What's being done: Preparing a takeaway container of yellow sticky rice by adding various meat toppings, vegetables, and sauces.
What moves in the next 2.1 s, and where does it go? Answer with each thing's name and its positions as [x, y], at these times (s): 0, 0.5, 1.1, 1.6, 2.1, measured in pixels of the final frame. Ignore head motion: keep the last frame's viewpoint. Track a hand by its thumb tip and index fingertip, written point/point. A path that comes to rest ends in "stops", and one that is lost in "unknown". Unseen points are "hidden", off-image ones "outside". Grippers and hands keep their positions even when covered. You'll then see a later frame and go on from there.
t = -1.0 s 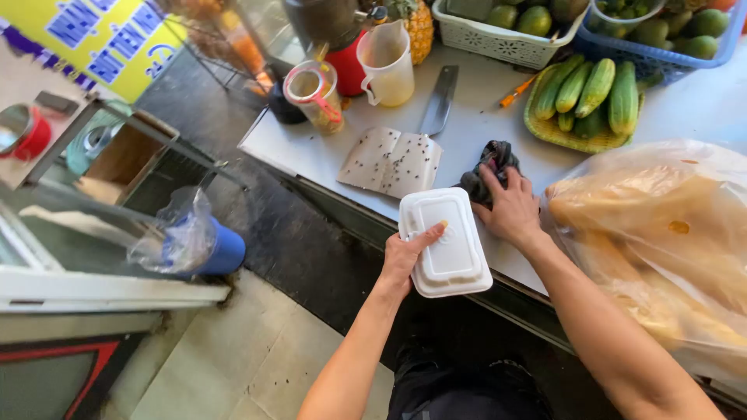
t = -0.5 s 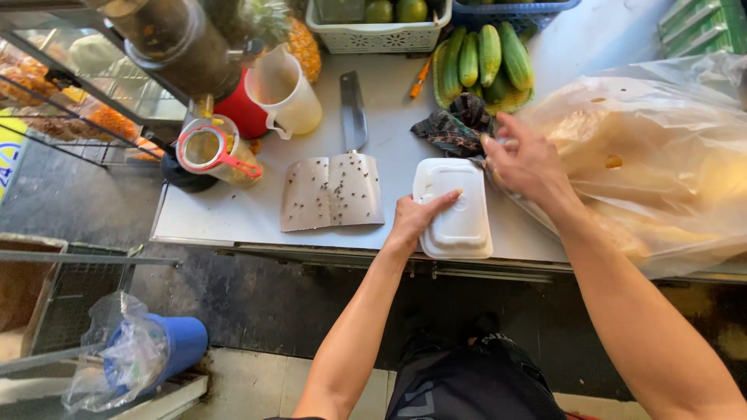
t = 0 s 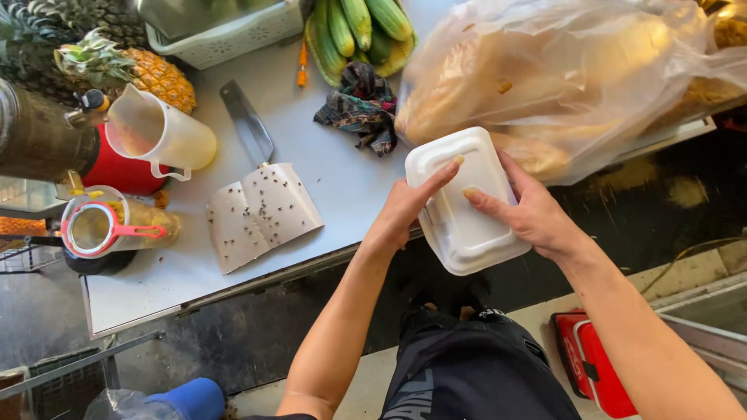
white foam takeaway container: [467, 201] [539, 231] outside [675, 239] [394, 200]
left hand: [449, 167]/[451, 172] [531, 204]/[517, 189] outside [678, 241]/[635, 205] [381, 201]/[375, 183]
right hand: [473, 193]/[478, 149] [576, 243]/[559, 176] outside [714, 250]/[718, 176] [411, 201]/[433, 158]

